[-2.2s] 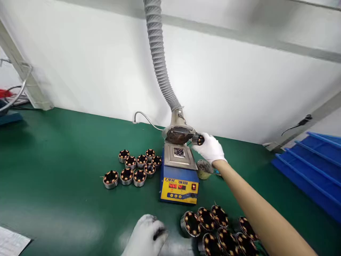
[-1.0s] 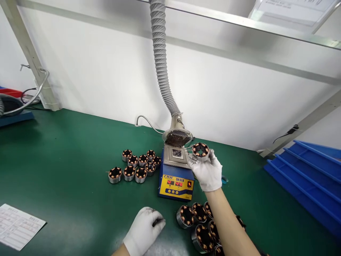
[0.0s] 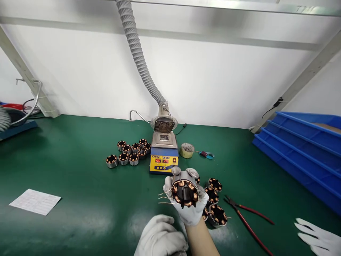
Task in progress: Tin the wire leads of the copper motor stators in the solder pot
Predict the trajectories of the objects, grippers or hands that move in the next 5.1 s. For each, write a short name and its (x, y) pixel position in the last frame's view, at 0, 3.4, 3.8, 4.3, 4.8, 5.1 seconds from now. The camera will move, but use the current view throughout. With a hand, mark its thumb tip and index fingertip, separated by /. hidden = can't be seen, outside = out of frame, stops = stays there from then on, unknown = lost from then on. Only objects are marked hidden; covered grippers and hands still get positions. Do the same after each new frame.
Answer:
copper-wound motor stator: (112, 161) (112, 161) (127, 190) (155, 190) (158, 192) (155, 193)

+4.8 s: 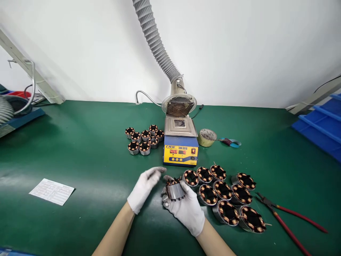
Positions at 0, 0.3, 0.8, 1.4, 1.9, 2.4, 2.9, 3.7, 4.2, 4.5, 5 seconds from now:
copper-wound motor stator: (175, 189) (172, 190) (176, 189) (170, 192) (166, 193) (166, 193) (166, 193) (166, 193) (166, 192) (167, 192) (191, 154)
left hand: (164, 178)/(167, 173) (174, 190)/(174, 179) (175, 204)/(177, 177) (170, 181)/(168, 179) (167, 175)/(169, 174) (166, 178)/(162, 175) (163, 174)/(163, 170) (166, 179)/(162, 178) (161, 176)/(162, 178) (157, 168)/(158, 169) (164, 169)/(168, 172)
right hand: (178, 180)/(168, 182) (176, 181)/(168, 183) (180, 175)/(165, 179) (175, 185)/(165, 184) (159, 198)/(166, 187) (160, 197)/(166, 184) (159, 198)/(165, 184) (159, 198)/(165, 185) (160, 199)/(166, 186) (160, 198)/(168, 182) (184, 169)/(185, 150)

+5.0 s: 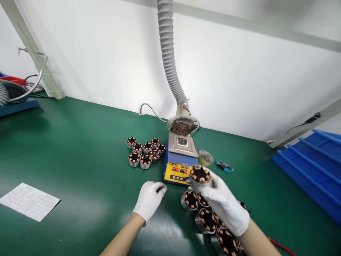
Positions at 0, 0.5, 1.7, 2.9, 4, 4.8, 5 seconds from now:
copper-wound motor stator: (200, 177) (196, 133) (186, 134) (201, 130) (214, 157) (194, 136) (192, 136)
right hand: (194, 192)/(193, 171) (188, 133)/(189, 130) (180, 136)/(182, 130) (199, 124)/(200, 125) (212, 172)/(208, 146) (194, 138)/(188, 136) (192, 138)/(185, 136)

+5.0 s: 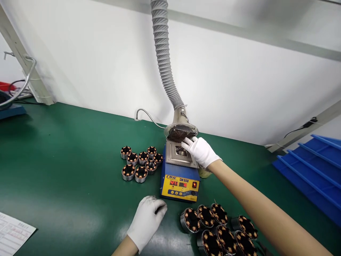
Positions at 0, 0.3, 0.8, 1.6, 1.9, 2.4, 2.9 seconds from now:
copper-wound motor stator: (191, 144) (191, 144) (190, 144) (190, 144) (192, 143) (201, 139) (200, 136)
right hand: (190, 146)/(183, 144) (190, 146)/(182, 144) (189, 145)/(182, 144) (190, 145)/(182, 144) (192, 145)/(185, 143) (195, 143)/(198, 137) (193, 142)/(198, 136)

